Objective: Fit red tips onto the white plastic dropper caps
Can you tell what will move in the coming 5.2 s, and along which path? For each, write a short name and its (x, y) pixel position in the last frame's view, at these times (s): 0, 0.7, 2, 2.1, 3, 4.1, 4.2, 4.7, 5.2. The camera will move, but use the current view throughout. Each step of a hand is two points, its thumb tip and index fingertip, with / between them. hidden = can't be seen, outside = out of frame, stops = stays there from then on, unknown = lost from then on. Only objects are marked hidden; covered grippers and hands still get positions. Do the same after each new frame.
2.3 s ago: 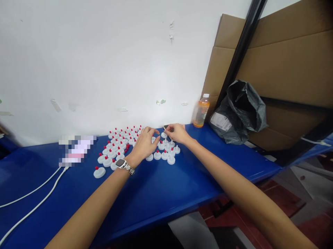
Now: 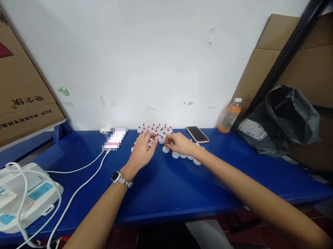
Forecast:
white plastic dropper cap: hidden hidden (194, 154) (191, 151) (149, 150) (163, 144) (163, 145) (162, 143) (165, 148)
left hand: (157, 139)/(157, 138) (154, 141)/(156, 141) (187, 146)/(187, 142) (186, 149)/(189, 142) (149, 153)/(148, 152) (165, 148)/(164, 148) (165, 148)/(164, 148) (165, 147)/(164, 139) (160, 148)/(160, 146)
right hand: (167, 145)/(167, 146) (166, 137)/(167, 139) (194, 152)/(196, 152) (193, 150)/(195, 152) (154, 146)/(154, 146) (164, 137)/(169, 140) (164, 138)/(169, 142) (163, 138)/(167, 140) (165, 145)/(164, 145)

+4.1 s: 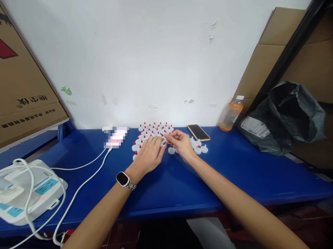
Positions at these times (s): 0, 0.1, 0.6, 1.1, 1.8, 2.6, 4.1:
white plastic dropper cap: hidden hidden hidden hidden (199, 149) (150, 143) (156, 144)
left hand: (166, 146)/(165, 146) (166, 146)/(165, 145) (166, 145)/(165, 137) (161, 145)/(160, 143) (187, 143)/(187, 142) (153, 145)/(152, 145) (160, 147)/(159, 140)
right hand: (165, 135)/(169, 138) (165, 136)/(169, 139) (164, 135)/(167, 138) (166, 142)/(165, 142) (194, 137)/(194, 140) (155, 140)/(157, 141) (157, 136)/(161, 139)

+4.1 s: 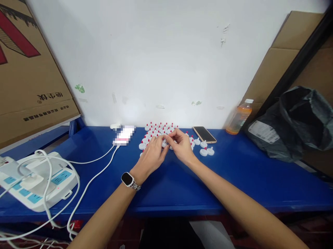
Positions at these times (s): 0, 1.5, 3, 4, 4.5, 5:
white plastic dropper cap: hidden (186, 140) (163, 143) (162, 143) hidden hidden
left hand: (168, 146)/(167, 139) (190, 143)/(188, 136) (166, 146)/(164, 145) (165, 145)/(165, 142) (162, 143)/(159, 142) (162, 144)/(160, 144)
right hand: (166, 135)/(169, 139) (189, 134)/(188, 136) (167, 134)/(167, 138) (163, 135)/(164, 140) (165, 133)/(165, 134) (169, 134)/(168, 135)

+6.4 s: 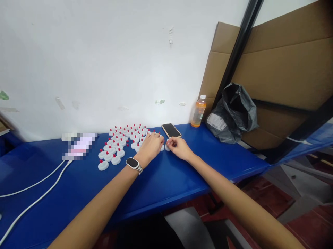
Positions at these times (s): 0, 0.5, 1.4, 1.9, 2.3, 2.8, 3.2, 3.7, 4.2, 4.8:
white plastic dropper cap: (168, 147) (156, 145) hidden hidden hidden hidden hidden hidden hidden hidden
white plastic dropper cap: hidden hidden (115, 147) (123, 148) (125, 149) (155, 148) hidden hidden hidden hidden
white plastic dropper cap: hidden hidden (164, 143) (164, 143) (164, 143) (166, 142) (168, 141) (147, 145) (115, 147) (115, 149)
left hand: (163, 142)/(163, 145) (153, 140)/(154, 136) (118, 150)/(117, 150) (126, 151)/(126, 148) (128, 152)/(130, 147) (137, 149)/(138, 143) (150, 144)/(151, 142) (151, 148)/(151, 144) (118, 150)/(118, 151) (119, 152)/(120, 152)
right hand: (169, 146)/(167, 146) (157, 144)/(157, 144) (127, 145)/(128, 146) (122, 141)/(127, 144) (122, 143)/(128, 146) (156, 144)/(157, 146) (167, 138)/(168, 134) (149, 141)/(150, 142) (127, 138)/(128, 139) (121, 137)/(123, 138)

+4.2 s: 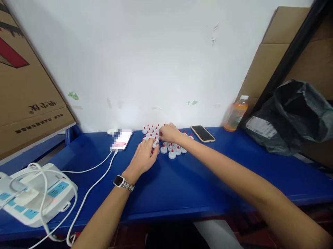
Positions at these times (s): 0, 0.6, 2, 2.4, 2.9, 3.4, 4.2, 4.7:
left hand: (158, 146)/(157, 147) (160, 147)/(159, 148) (158, 153)/(147, 133) (164, 160)/(150, 134) (167, 154)/(156, 132) (165, 148)/(154, 129) (167, 146)/(158, 131) (174, 151)/(174, 143)
right hand: (162, 136)/(162, 137) (161, 134)/(161, 135) (162, 134)/(162, 135) (161, 135)/(164, 131) (169, 155)/(173, 133) (168, 150)/(173, 130) (169, 149)/(171, 132) (176, 147)/(175, 146)

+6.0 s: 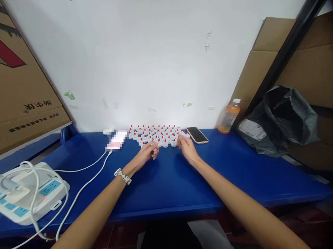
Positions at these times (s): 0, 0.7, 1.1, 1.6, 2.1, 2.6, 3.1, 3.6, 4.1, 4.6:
white plastic dropper cap: (155, 147) (161, 151) (160, 152) (163, 146) (173, 151) hidden hidden hidden hidden hidden
small red tip: hidden (167, 151) (165, 151) (165, 144) hidden hidden hidden hidden hidden hidden
left hand: (160, 142)/(159, 150) (165, 154)/(164, 152) (163, 156)/(162, 152) (166, 150)/(165, 144) (162, 153)/(164, 154) (158, 144)/(158, 144) (162, 145)/(161, 148) (162, 148)/(162, 151) (157, 155)/(154, 155) (157, 154)/(155, 153)
right hand: (176, 135)/(177, 147) (168, 154)/(166, 154) (166, 154)/(163, 153) (166, 146)/(165, 146) (173, 149)/(173, 146) (164, 139)/(162, 139) (162, 149)/(161, 142) (166, 146)/(165, 144) (164, 147)/(165, 145) (161, 137)/(162, 138)

